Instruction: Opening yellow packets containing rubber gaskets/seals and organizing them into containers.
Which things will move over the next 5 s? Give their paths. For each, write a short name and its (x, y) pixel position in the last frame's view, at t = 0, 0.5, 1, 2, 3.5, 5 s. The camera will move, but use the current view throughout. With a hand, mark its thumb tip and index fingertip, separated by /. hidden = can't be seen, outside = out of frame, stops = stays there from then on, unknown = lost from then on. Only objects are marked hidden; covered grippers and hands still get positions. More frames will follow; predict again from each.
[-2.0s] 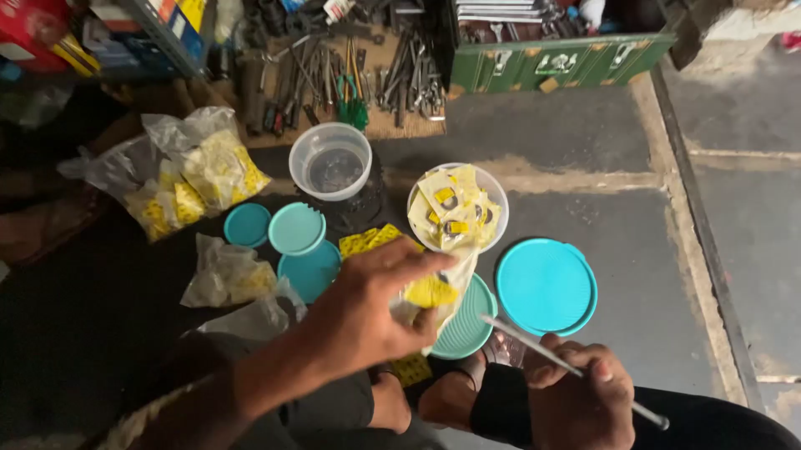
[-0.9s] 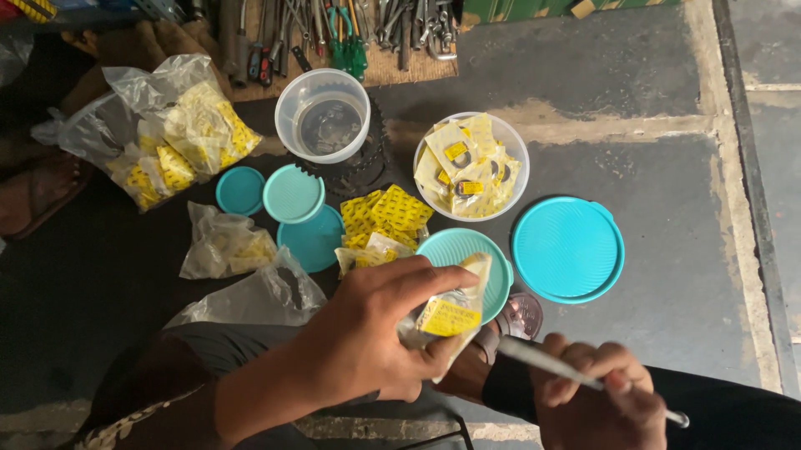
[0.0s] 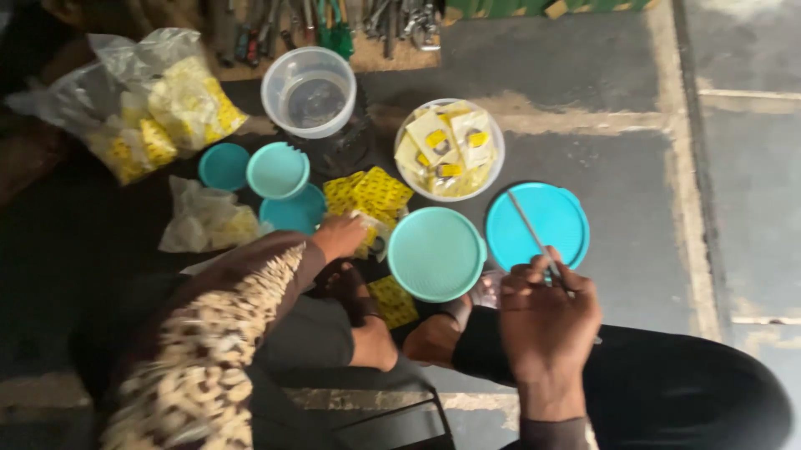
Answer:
thin metal screwdriver rod: (551, 260) (568, 264) (571, 268) (590, 282) (531, 307) (543, 300)
yellow-labelled rubber seal packet: (367, 233) (437, 175) (452, 208) (445, 209) (457, 202) (459, 197)
left hand: (354, 238)/(354, 238) (422, 159)/(435, 155) (435, 247)/(448, 211) (453, 204)/(464, 181) (449, 221)/(461, 163) (460, 220)/(467, 184)
right hand: (565, 270)/(552, 255) (577, 264)/(557, 239) (574, 256)/(559, 236) (606, 272)/(579, 246) (499, 275)/(503, 264) (519, 280)/(510, 269)

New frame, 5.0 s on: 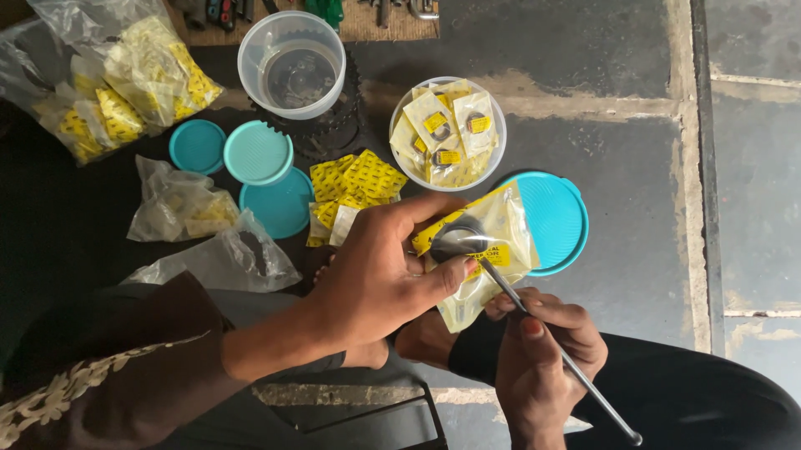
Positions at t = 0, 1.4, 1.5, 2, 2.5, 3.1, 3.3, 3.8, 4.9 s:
thin metal screwdriver rod: (559, 350) (556, 351) (556, 351) (556, 350) (556, 349) (554, 348) (551, 349) (546, 333) (546, 344)
left hand: (473, 265)/(481, 217) (472, 239)/(485, 201) (473, 239)/(484, 204) (469, 237)/(483, 210) (468, 234)/(479, 196) (473, 252)/(479, 192) (470, 251)/(476, 193) (463, 254)/(477, 196) (463, 252)/(475, 205)

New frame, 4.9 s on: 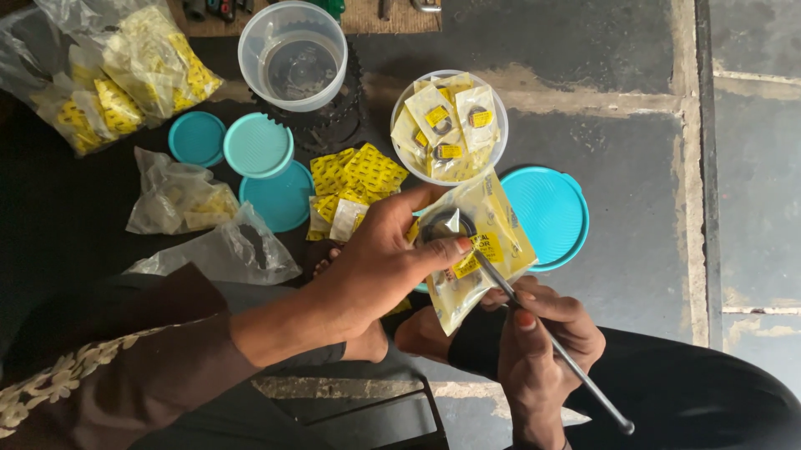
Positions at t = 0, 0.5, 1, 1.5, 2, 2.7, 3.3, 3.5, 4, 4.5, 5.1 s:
thin metal screwdriver rod: (552, 340) (557, 337) (564, 334) (570, 345) (565, 345) (570, 339) (567, 346) (566, 343) (568, 334) (634, 316) (602, 303)
yellow-labelled rubber seal packet: (476, 250) (475, 253) (480, 256) (487, 255) (483, 255) (485, 258) (479, 260) (476, 262) (486, 260) (434, 204) (431, 136)
left hand: (469, 247)/(482, 199) (473, 255)/(487, 213) (477, 256)/(489, 225) (481, 253)/(494, 219) (479, 253)/(492, 217) (484, 253)/(492, 224) (481, 253)/(491, 223) (478, 254)/(490, 228) (479, 251)/(493, 225) (428, 191)/(426, 172) (358, 226)/(360, 186)
right hand: (528, 317)/(519, 299) (535, 324)/(524, 308) (538, 323)/(529, 308) (546, 332)/(535, 318) (542, 328)/(530, 311) (548, 321)/(536, 310) (538, 322)/(528, 307) (534, 325)/(527, 308) (547, 319)/(535, 306) (637, 294)/(627, 280) (604, 272)/(591, 258)

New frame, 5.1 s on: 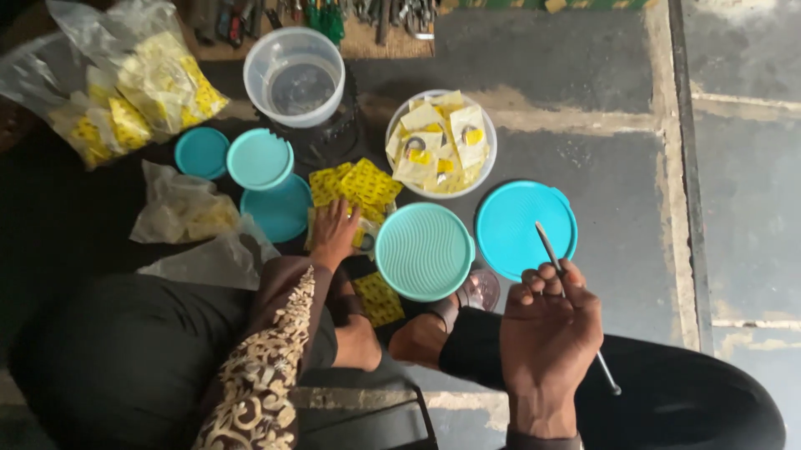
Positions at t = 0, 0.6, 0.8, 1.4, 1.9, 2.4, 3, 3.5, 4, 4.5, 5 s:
thin metal screwdriver rod: (576, 307) (572, 313) (552, 310) (534, 341) (545, 345) (509, 339) (489, 333) (497, 333) (507, 335) (495, 337) (492, 339)
yellow-labelled rubber seal packet: (358, 234) (345, 209) (371, 242) (473, 252) (455, 237) (450, 239) (445, 241) (444, 242) (452, 239) (450, 244) (446, 244)
left hand: (355, 243)/(358, 204) (349, 186)/(351, 183) (373, 222)/(392, 221) (455, 262)/(451, 232) (447, 253)/(456, 229) (447, 244)/(452, 225) (446, 241)/(445, 236) (447, 240)/(453, 231) (452, 237)/(456, 229) (450, 240)/(448, 239) (448, 238)/(448, 238)
right hand: (577, 278)/(564, 265) (569, 280)/(557, 267) (532, 263)/(517, 246) (488, 278)/(491, 275) (550, 328)/(538, 294) (488, 306)/(488, 291) (473, 303)/(475, 284) (475, 302)/(475, 287) (491, 304)/(489, 289) (478, 303)/(481, 291) (478, 309)/(476, 294)

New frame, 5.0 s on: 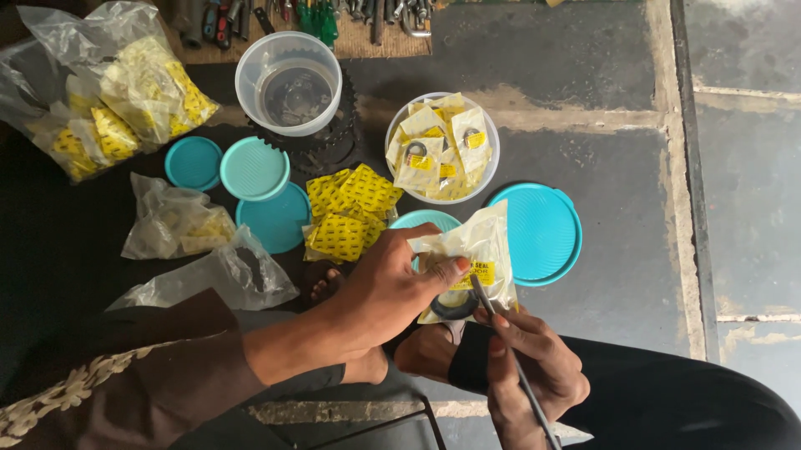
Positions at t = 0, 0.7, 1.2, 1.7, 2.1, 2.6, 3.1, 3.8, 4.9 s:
thin metal screwdriver rod: (517, 368) (534, 363) (532, 367) (542, 370) (542, 370) (546, 387) (559, 385) (577, 382) (548, 382)
yellow-labelled rubber seal packet: (464, 266) (466, 268) (467, 271) (469, 280) (470, 279) (462, 283) (463, 286) stops
left hand: (468, 261)/(466, 259) (473, 265)/(468, 271) (476, 265)/(464, 264) (475, 271)/(467, 263) (476, 270)/(470, 263) (466, 273)/(465, 266) (599, 330)/(614, 310) (474, 283)/(474, 283) (479, 284)/(477, 284)
right hand: (499, 334)/(497, 318) (519, 344)/(509, 317) (515, 335)/(510, 321) (520, 346)/(509, 323) (522, 343)/(517, 328) (507, 343)/(500, 332) (476, 355)/(462, 345) (556, 359)/(535, 332) (520, 353)/(508, 332)

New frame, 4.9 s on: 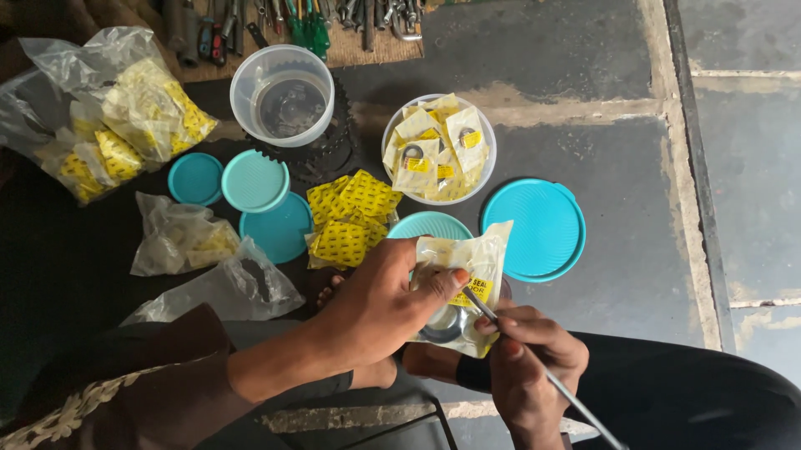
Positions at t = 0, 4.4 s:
right hand: (516, 343)/(503, 324) (534, 291)/(514, 283)

